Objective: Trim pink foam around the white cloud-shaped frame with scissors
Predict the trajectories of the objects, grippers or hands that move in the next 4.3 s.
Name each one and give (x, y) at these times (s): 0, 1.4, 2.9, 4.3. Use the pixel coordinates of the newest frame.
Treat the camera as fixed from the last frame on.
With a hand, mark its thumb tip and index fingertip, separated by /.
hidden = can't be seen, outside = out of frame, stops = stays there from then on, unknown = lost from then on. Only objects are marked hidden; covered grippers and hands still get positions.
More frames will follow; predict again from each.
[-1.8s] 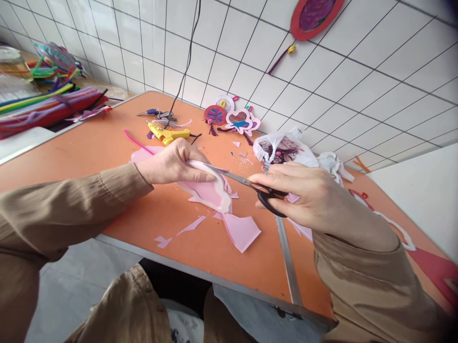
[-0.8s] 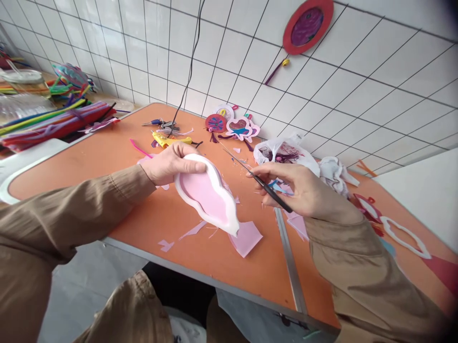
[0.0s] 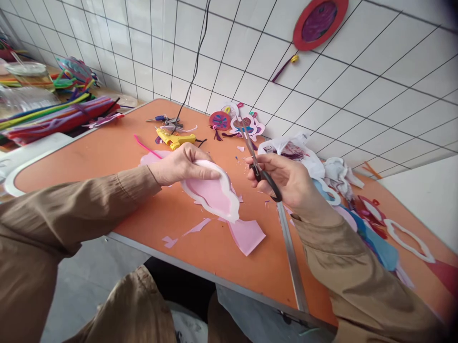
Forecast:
white cloud-shaped frame with pink foam backing: (212, 191) (216, 194) (187, 219) (183, 218)
black-handled scissors: (256, 167) (255, 165) (254, 196) (251, 199)
left hand: (223, 183)/(213, 180) (220, 163)/(213, 169) (215, 214)/(220, 205) (210, 215)/(218, 206)
right hand: (247, 182)/(244, 163) (247, 178)/(241, 161) (250, 182)/(242, 188) (254, 186)/(238, 199)

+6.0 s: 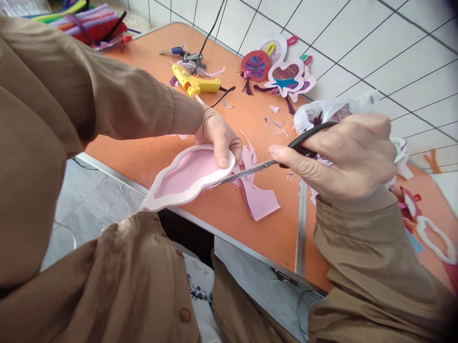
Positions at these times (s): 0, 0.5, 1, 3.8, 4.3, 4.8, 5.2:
right hand: (286, 147)/(267, 148) (286, 144)/(271, 148) (290, 145)/(270, 150) (284, 146)/(263, 154) (287, 143)/(260, 163) (273, 157)/(260, 166) (288, 147)/(257, 164)

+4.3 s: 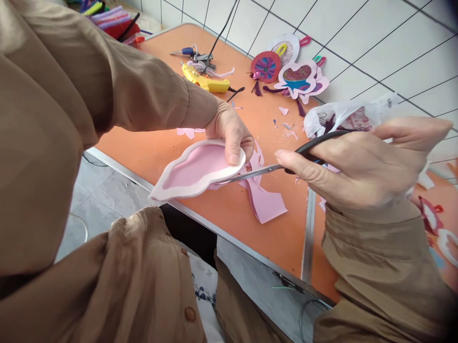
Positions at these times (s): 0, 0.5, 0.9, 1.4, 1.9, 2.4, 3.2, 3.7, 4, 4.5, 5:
white cloud-shaped frame with pink foam backing: (198, 169) (199, 167) (200, 166) (200, 166) (201, 166) (201, 166) (243, 158) (249, 155) (250, 153) (247, 154) (244, 153)
black-handled scissors: (286, 165) (287, 167) (287, 164) (288, 162) (288, 163) (288, 164) (309, 128) (280, 157) (279, 157) (286, 156) (286, 156)
left hand: (256, 148)/(268, 132) (229, 165)/(239, 164) (232, 163)/(231, 169) (244, 160)/(250, 153) (236, 162)/(242, 159) (231, 165)/(231, 166) (261, 126)/(249, 135) (262, 128)/(245, 135) (263, 128)/(247, 135) (261, 131)/(245, 141) (262, 133)/(243, 145)
right hand: (302, 143)/(272, 163) (286, 157)/(272, 166) (303, 147)/(269, 164) (300, 140)/(270, 151) (299, 142)/(274, 151) (298, 146)/(273, 155) (283, 147)/(293, 127) (283, 163)/(273, 157) (288, 164)/(274, 165) (280, 141)/(267, 149) (293, 137)/(293, 161)

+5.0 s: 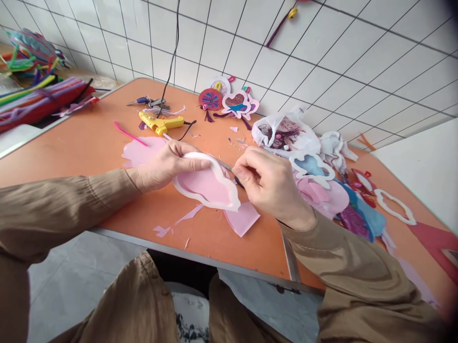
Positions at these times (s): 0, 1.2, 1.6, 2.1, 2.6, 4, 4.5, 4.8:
white cloud-shaped frame with pink foam backing: (205, 182) (211, 166) (204, 169) (201, 171) (199, 173) (197, 174) (197, 175) (195, 170)
left hand: (213, 164)/(203, 175) (201, 147)/(206, 156) (201, 142)/(202, 148) (204, 137)/(201, 150) (204, 140)/(207, 148) (202, 145)/(197, 161) (205, 148)/(202, 157) (197, 139)/(197, 148)
right hand: (235, 163)/(242, 180) (230, 151)/(235, 153) (226, 153)/(230, 156) (223, 159)/(225, 164) (219, 164)/(224, 168) (216, 168)/(223, 172) (216, 169)/(222, 174) (231, 153)/(226, 153)

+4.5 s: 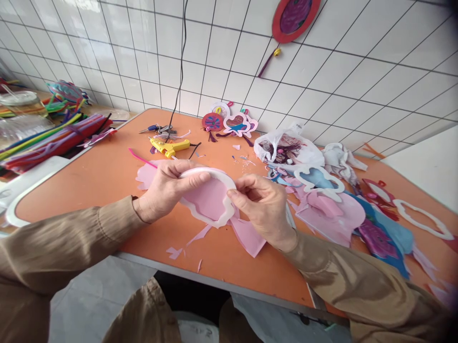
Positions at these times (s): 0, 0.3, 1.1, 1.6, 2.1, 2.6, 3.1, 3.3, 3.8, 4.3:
white cloud-shaped frame with pink foam backing: (208, 196) (206, 192) (201, 190) (203, 192) stops
black-handled scissors: (246, 198) (246, 198) (255, 168) (252, 171) (243, 184) (244, 185) (245, 187) (246, 188) (250, 190) (252, 191)
left hand: (214, 173)/(211, 179) (207, 166)/(207, 171) (201, 161)/(204, 168) (204, 164)/(204, 172) (206, 170)/(207, 171) (206, 170)/(206, 171) (206, 173)/(205, 174) (206, 175)/(207, 174) (208, 178)/(209, 177) (208, 183)/(208, 179)
right hand: (225, 191)/(231, 195) (238, 175)/(233, 175) (257, 184)/(250, 169) (254, 211)/(236, 177) (238, 196)/(231, 179) (245, 193)/(236, 181) (244, 192)/(239, 183) (248, 193)/(240, 184) (253, 191)/(244, 187) (262, 190)/(247, 189)

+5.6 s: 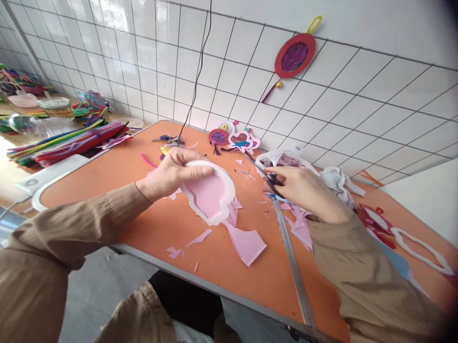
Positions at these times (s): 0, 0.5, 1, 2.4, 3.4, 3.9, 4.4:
white cloud-shaped frame with pink foam backing: (209, 191) (208, 194) (210, 195) (231, 187) (217, 197) stops
black-handled scissors: (266, 176) (253, 196) (254, 199) (253, 204) stops
left hand: (216, 170)/(212, 175) (214, 165)/(208, 173) (219, 174)/(215, 179) (233, 179)/(225, 183) (228, 169)/(231, 172) (219, 160)/(229, 168) (226, 175)/(229, 180)
right hand: (269, 184)/(267, 182) (255, 201)/(257, 196) (258, 209)/(265, 204) (251, 176)/(256, 182) (237, 186)/(241, 191) (237, 186)/(240, 189) (236, 187)/(243, 192)

